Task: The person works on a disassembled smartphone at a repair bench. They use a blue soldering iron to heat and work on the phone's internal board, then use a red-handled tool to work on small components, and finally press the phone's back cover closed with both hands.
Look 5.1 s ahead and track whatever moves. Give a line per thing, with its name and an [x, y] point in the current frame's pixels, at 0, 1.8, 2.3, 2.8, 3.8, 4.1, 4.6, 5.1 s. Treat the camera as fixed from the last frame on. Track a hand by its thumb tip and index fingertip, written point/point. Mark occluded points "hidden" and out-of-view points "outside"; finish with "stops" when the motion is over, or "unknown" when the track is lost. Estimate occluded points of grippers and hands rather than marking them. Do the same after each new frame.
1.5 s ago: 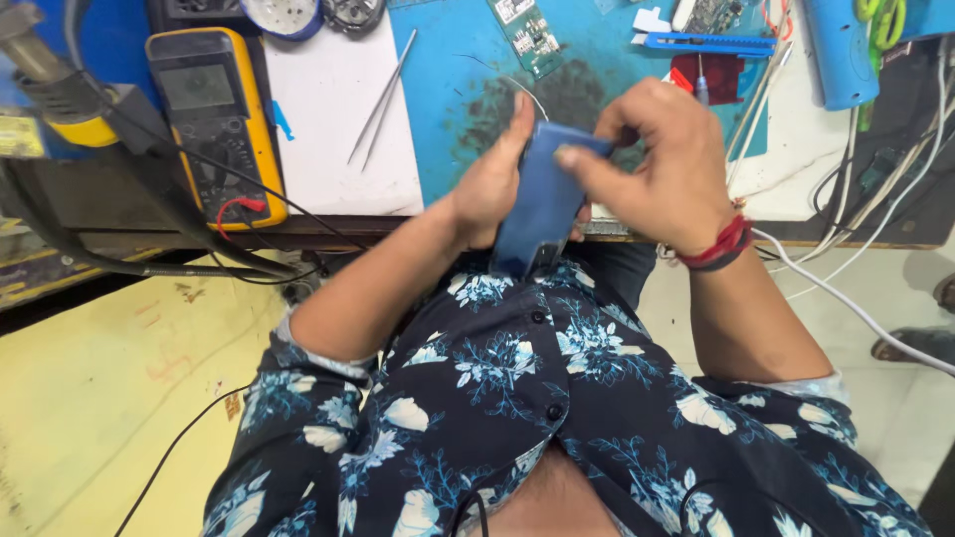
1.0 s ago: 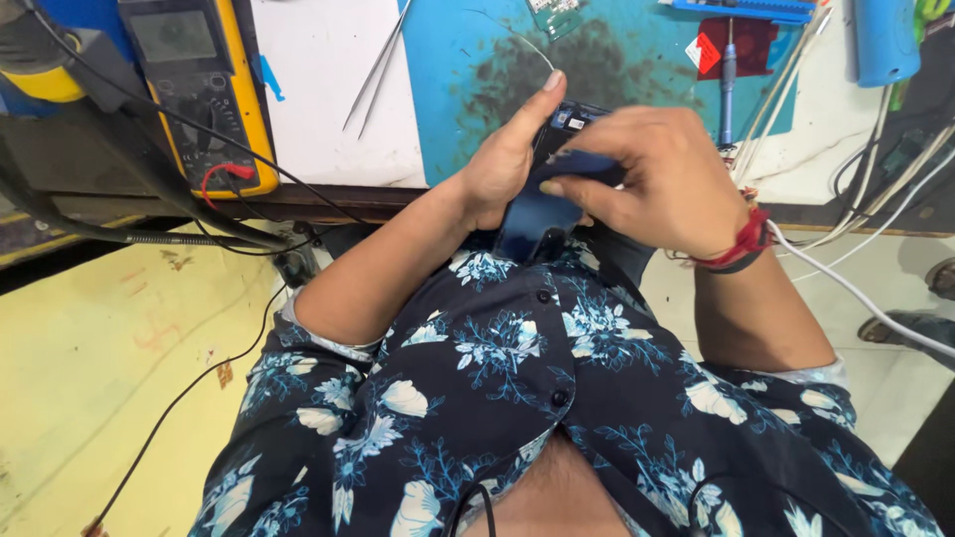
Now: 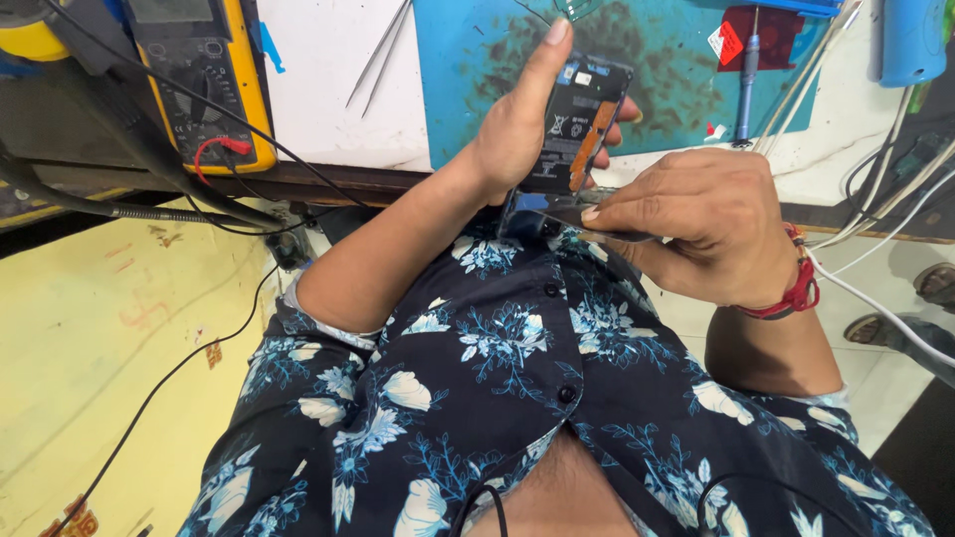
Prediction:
smartphone with exposed battery: [567, 146] hidden [568, 120] [615, 138] stops
dark blue phone back cover: [579, 213] [665, 141] hidden hidden hidden hidden hidden hidden
blue soldering iron: [913, 33] [913, 33] [913, 33] [882, 76] [652, 197] [645, 210] [631, 219] [625, 225]
right hand: [609, 236]/[596, 214] [702, 203]/[696, 201] [746, 38]/[770, 25] [852, 58]/[918, 27] [626, 189]/[659, 158] [621, 200]/[654, 171] [611, 207]/[643, 176] [605, 212]/[635, 181]

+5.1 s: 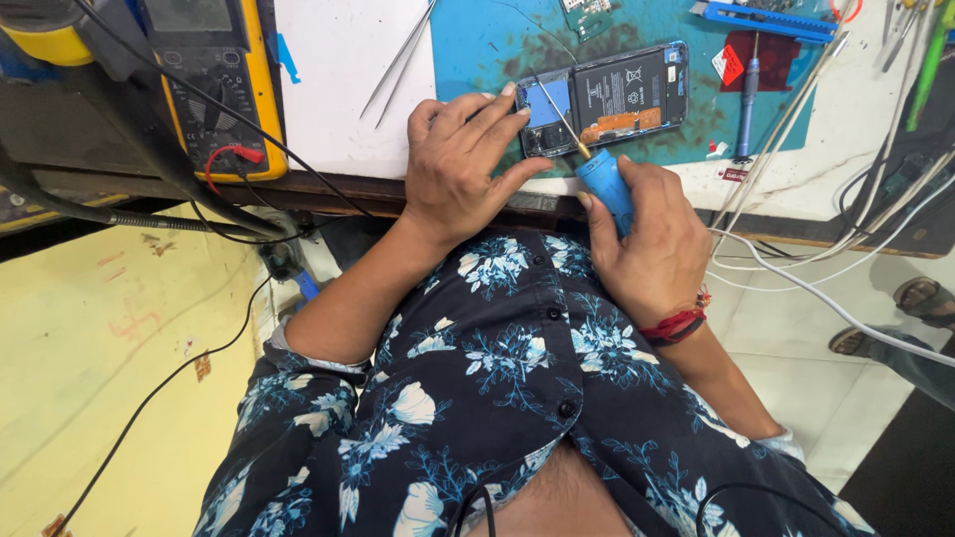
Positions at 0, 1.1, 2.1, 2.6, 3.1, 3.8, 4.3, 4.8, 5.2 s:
blue soldering iron: [607, 191] [596, 210] [604, 226] [605, 233] [609, 234] [637, 202] [641, 196] stops
left hand: [547, 166]/[519, 113] [550, 182]/[501, 85] [551, 191]/[496, 90] [551, 193]/[501, 98] [553, 195]/[506, 102] [542, 185]/[517, 76] [540, 182]/[524, 71] stops
right hand: [589, 199]/[624, 162] [577, 215]/[610, 182] [582, 230]/[615, 197] [587, 236]/[617, 207] [590, 236]/[619, 207] [616, 215]/[644, 179] [622, 208]/[649, 176] [627, 209]/[644, 168] [628, 211]/[641, 170]

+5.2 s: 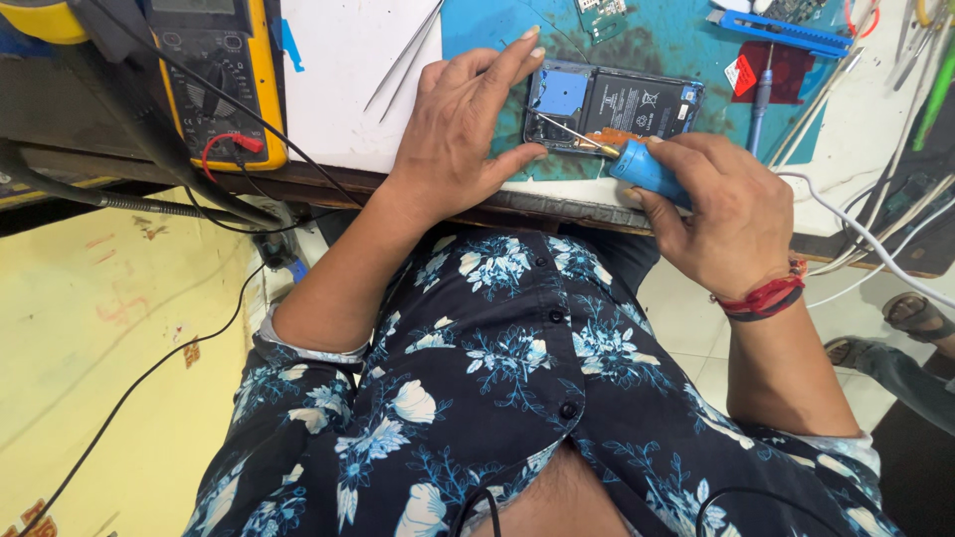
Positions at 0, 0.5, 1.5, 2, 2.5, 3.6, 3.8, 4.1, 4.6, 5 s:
smartphone with exposed battery: [613, 112] [613, 112] [613, 112] [613, 112] [613, 112] [613, 112] [613, 112] [604, 101] [605, 102] [580, 99]
blue soldering iron: [651, 175] [665, 168] [657, 161] [637, 182] [637, 182] [643, 173] [639, 178] [625, 186] [617, 194] [647, 211]
left hand: [542, 160]/[529, 31] [537, 160]/[526, 31] [541, 162]/[522, 27] [543, 162]/[514, 18] [537, 153]/[538, 33] [535, 153]/[533, 31] [535, 155]/[530, 29] [540, 159]/[519, 29] [543, 166]/[519, 31] [529, 166]/[498, 77]
right hand: [636, 194]/[652, 147] [653, 187]/[674, 146] [639, 175]/[673, 140] [631, 199]/[648, 154] [626, 198]/[646, 158] [630, 187]/[654, 152] [625, 190]/[650, 154] [604, 196]/[638, 159] [600, 203]/[630, 168] [622, 213]/[662, 185]

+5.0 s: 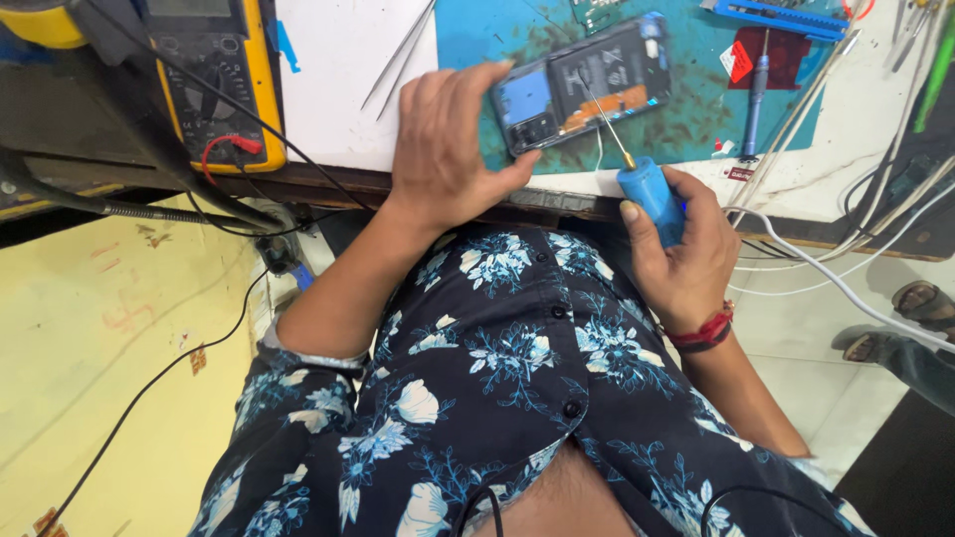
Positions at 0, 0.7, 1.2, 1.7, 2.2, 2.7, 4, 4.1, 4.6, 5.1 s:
smartphone with exposed battery: [582, 87] [560, 84] [557, 75] [555, 73] [555, 71] [554, 68] [554, 59] stops
blue soldering iron: [654, 201] [674, 197] [676, 197] [679, 196] [680, 192] [688, 187] [672, 192] [669, 192] [644, 199] [651, 193]
left hand: [531, 158]/[497, 66] [516, 164]/[468, 102] [516, 157]/[465, 85] [514, 154]/[463, 85] [513, 153]/[464, 84] [512, 151]/[462, 83] [510, 145]/[460, 76] [510, 144]/[460, 76] [511, 144]/[463, 74] [511, 141]/[463, 68]
right hand: [627, 204]/[668, 174] [647, 197]/[690, 177] [645, 199]/[689, 177] [650, 196]/[694, 174] [652, 192]/[692, 175] [661, 184]/[700, 170] [644, 190]/[683, 173] [642, 191]/[682, 173] [619, 203]/[657, 174] [626, 195]/[667, 165]

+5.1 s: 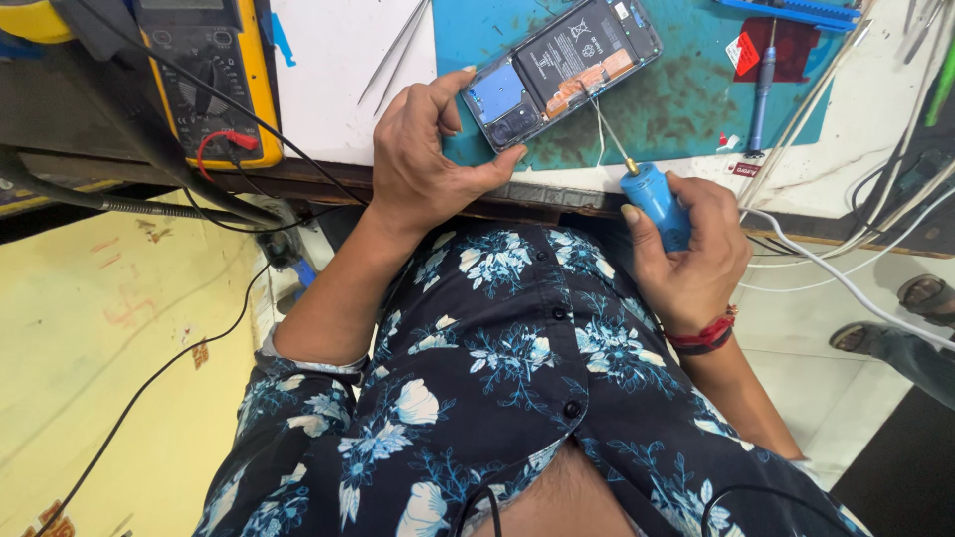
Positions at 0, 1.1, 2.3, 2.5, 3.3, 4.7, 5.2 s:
smartphone with exposed battery: [563, 69] [563, 62] [571, 73] [542, 46] [539, 34] stops
blue soldering iron: [657, 206] [624, 218] [608, 177] [621, 118] [638, 198] [634, 220] [650, 251]
left hand: [516, 152]/[469, 82] [521, 148]/[471, 76] [532, 177]/[494, 151] [530, 171]/[511, 165] [561, 133]/[597, 84] [561, 146]/[571, 96] [413, 111]/[422, 92]
right hand: [631, 207]/[673, 178] [601, 222]/[638, 191] [628, 154]/[606, 136] [640, 86]/[609, 78] [614, 199]/[651, 172] [612, 230]/[639, 191] [636, 270]/[655, 224]

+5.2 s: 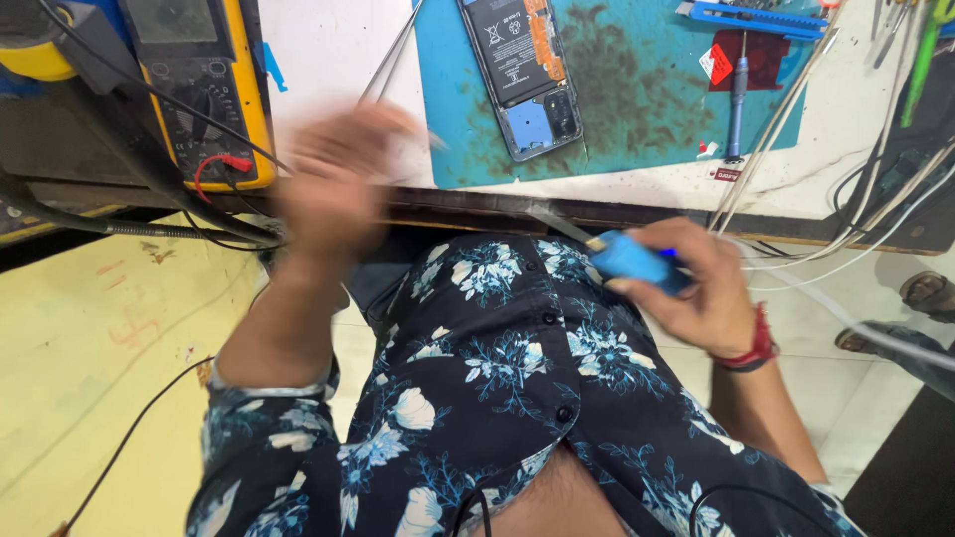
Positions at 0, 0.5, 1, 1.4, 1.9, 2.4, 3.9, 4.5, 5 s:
smartphone with exposed battery: [521, 67] [521, 67] [521, 67] [521, 67] [521, 67] [521, 67] [521, 67] [511, 46] [510, 48]
blue soldering iron: [639, 264] [535, 178] [524, 173] [525, 188] [508, 176] [501, 197] [627, 227] [633, 223] [633, 221]
blue utility knife: [755, 18] [755, 18] [824, 14] [642, 105] [601, 165] [824, 19] [759, 33] stops
left hand: [394, 136]/[402, 118] [566, 176]/[567, 118] [554, 195]/[537, 133] [547, 208]/[527, 139] [514, 199]/[498, 132] [506, 216]/[497, 152] [564, 223]/[584, 180] [544, 151]/[571, 110] [537, 150]/[576, 106]
right hand: [626, 283]/[642, 237] [685, 99]/[710, 54] [804, 37]/[806, 10] [670, 108]/[686, 102] [663, 125]/[670, 146] [792, 3]/outside [641, 198]/[616, 168] [608, 230]/[647, 194] [602, 222]/[643, 196]

